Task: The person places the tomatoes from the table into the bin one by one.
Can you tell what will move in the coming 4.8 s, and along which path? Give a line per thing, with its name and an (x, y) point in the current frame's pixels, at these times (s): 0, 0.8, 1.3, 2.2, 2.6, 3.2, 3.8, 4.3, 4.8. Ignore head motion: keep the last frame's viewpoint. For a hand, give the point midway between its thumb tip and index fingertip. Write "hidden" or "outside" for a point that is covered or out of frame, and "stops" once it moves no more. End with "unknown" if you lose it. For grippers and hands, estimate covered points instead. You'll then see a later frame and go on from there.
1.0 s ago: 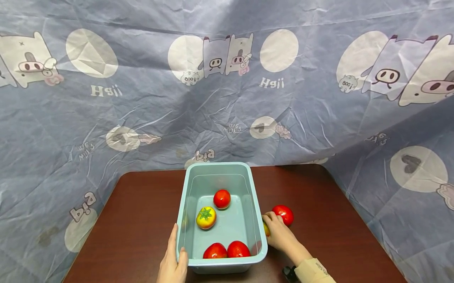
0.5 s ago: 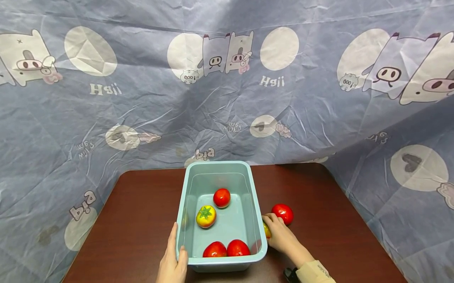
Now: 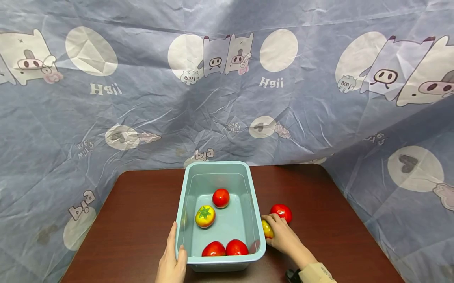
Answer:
red and yellow tomato: (268, 228) (267, 221) (265, 212) (259, 195) (250, 194) (245, 197) (233, 202) (228, 211) (218, 227)
right hand: (268, 229) (271, 219) (273, 209) (270, 190) (263, 188) (253, 190) (241, 199) (237, 202) (243, 202)

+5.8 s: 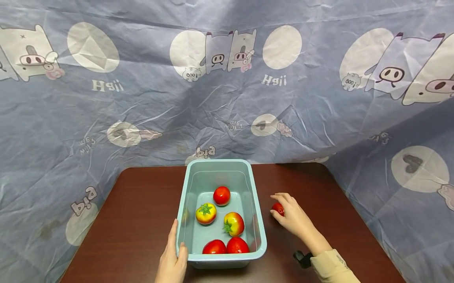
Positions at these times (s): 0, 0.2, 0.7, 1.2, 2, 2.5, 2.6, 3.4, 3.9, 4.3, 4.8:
red tomato: (279, 210) (280, 211) (277, 211) (278, 212) (277, 217) (277, 220) (277, 221) (272, 210) (269, 202) (267, 196) (264, 191)
right hand: (277, 204) (280, 206) (280, 209) (281, 211) (282, 218) (282, 221) (282, 221) (278, 209) (276, 200) (274, 194) (271, 189)

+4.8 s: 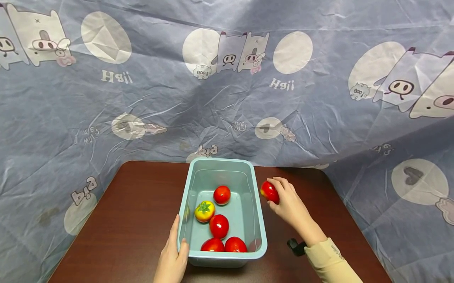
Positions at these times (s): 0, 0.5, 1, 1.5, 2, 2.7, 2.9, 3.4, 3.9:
red tomato: (270, 192) (265, 187) (259, 187) (249, 189) (243, 192) (234, 209) stops
right hand: (274, 191) (270, 188) (263, 186) (253, 189) (246, 193) (246, 196) (248, 197) (250, 197) (250, 202)

